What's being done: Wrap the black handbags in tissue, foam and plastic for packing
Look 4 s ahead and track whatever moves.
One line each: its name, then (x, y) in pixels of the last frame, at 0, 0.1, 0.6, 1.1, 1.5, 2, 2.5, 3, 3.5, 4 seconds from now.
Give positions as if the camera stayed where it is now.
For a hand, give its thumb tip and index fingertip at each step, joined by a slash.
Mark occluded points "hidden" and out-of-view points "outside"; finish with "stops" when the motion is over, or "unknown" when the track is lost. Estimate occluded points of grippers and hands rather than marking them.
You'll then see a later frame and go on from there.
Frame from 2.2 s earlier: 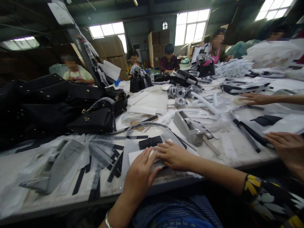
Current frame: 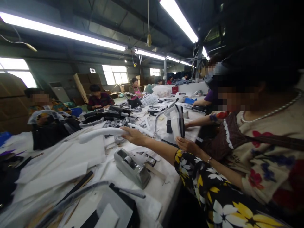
long white foam strip: (104, 132) (99, 155) outside hidden hidden hidden hidden outside outside outside
right hand: (122, 136)/(120, 129) (124, 151)/(119, 147) outside outside outside outside outside outside (125, 190)/(119, 189) (117, 182)/(118, 185)

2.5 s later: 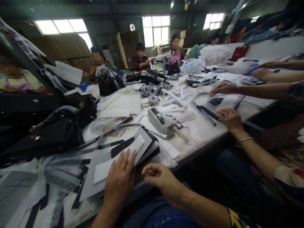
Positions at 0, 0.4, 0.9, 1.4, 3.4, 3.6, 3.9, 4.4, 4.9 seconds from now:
black handbag with tissue and foam pad: (121, 161) (122, 148) (119, 144) (117, 144) hidden (118, 143) (117, 143) (115, 143) (112, 142)
long white foam strip: hidden (126, 144) (121, 144) (119, 145) hidden (119, 143) (119, 142) (117, 142) (112, 144)
translucent wrapping strip: hidden hidden hidden hidden (154, 154) (154, 154) (155, 157) (137, 165) (139, 168)
left hand: (133, 168)/(135, 152) (115, 165)/(107, 149) (113, 162)/(103, 147) (111, 162)/(99, 148) unknown
right hand: (143, 181)/(144, 175) (147, 159)/(140, 156) (153, 135)/(149, 133) (149, 127)/(149, 130) (176, 118)/(172, 115) (162, 141)/(157, 140) (153, 149)/(151, 147) (139, 164)/(137, 167) (133, 136)/(133, 125)

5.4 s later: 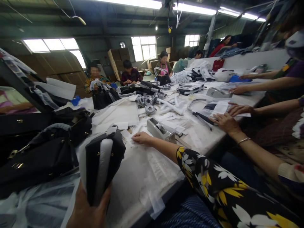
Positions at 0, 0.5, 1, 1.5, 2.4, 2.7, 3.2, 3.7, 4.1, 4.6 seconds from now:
black handbag with tissue and foam pad: (102, 163) (122, 165) (123, 182) stops
long white foam strip: (103, 165) (130, 160) hidden hidden hidden hidden hidden hidden hidden hidden
translucent wrapping strip: (145, 174) (153, 202) (157, 212) (156, 192) (155, 167) (151, 172) (151, 177) (151, 175) (153, 177) (152, 175)
left hand: (105, 189)/(79, 176) (118, 185)/(110, 169) (133, 195)/(143, 180) (132, 198)/(144, 182) (132, 194)/(143, 177) (134, 192)/(142, 175) (146, 195)/(142, 174) (150, 191)/(147, 173) (142, 187)/(145, 171) (148, 191)/(147, 172)
right hand: (132, 139)/(131, 139) (144, 197)/(140, 177) (142, 151)/(134, 151) unknown

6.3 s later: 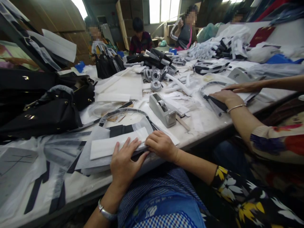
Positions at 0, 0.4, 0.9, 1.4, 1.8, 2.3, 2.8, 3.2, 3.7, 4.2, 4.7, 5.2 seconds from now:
translucent wrapping strip: (143, 142) (144, 145) (147, 144) (143, 139) (148, 139) (141, 137) (145, 140) (145, 141) (142, 140) (143, 141) (145, 140) (148, 165)
left hand: (146, 152)/(141, 142) (140, 150)/(141, 142) (138, 150)/(141, 142) (138, 149)/(141, 141) (137, 151)/(140, 142) (137, 149)/(140, 142) (138, 149)/(141, 141) (138, 148)/(141, 141) (138, 149)/(141, 142) stops
right hand: (146, 145)/(148, 146) (153, 153)/(146, 151) (146, 161)/(148, 162) (142, 136)/(136, 131) (135, 128)/(139, 128) (139, 132)/(134, 130) (150, 159)/(148, 161) (154, 160)/(150, 153) (146, 156)/(142, 150) (147, 146)/(142, 144) (147, 165)/(144, 165) (157, 172)/(149, 164)

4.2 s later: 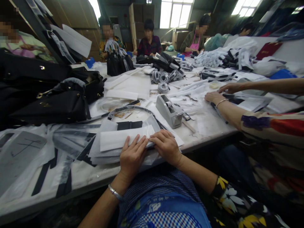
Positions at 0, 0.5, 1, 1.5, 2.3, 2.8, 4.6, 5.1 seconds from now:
translucent wrapping strip: (150, 137) (152, 137) (154, 161) (155, 163) (158, 172) (150, 141) (149, 135) (149, 135)
right hand: (154, 143)/(150, 141) (153, 161)/(149, 161) (162, 169)/(154, 160) (159, 163)/(150, 162) (162, 173)/(153, 172) (155, 138)/(145, 140) (170, 103)/(172, 106) (185, 114)/(184, 118)

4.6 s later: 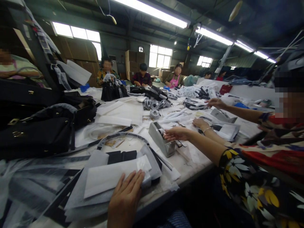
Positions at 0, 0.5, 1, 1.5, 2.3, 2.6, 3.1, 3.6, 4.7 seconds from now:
black handbag with tissue and foam pad: (116, 177) (115, 177) (115, 178) (112, 178) (116, 178) (117, 176) (116, 177) (114, 177) (123, 171)
piece of clear tape: hidden (175, 141) (177, 150) (139, 164) (140, 167) (140, 166) hidden hidden hidden
left hand: (137, 186)/(144, 173) (138, 186)/(144, 173) (138, 186)/(144, 174) (139, 185)/(145, 174) (140, 187)/(145, 174) (140, 186)/(145, 175) (139, 186)/(145, 175) (138, 185)/(144, 175) (102, 195)/(111, 179)
right hand: (163, 130)/(165, 134) (178, 143)/(177, 147) (176, 152)/(177, 154) (144, 166)/(146, 168) (141, 166)/(142, 163) (141, 167)/(137, 154) (139, 159)/(135, 152) (138, 174)/(133, 168) (123, 211)/(124, 207)

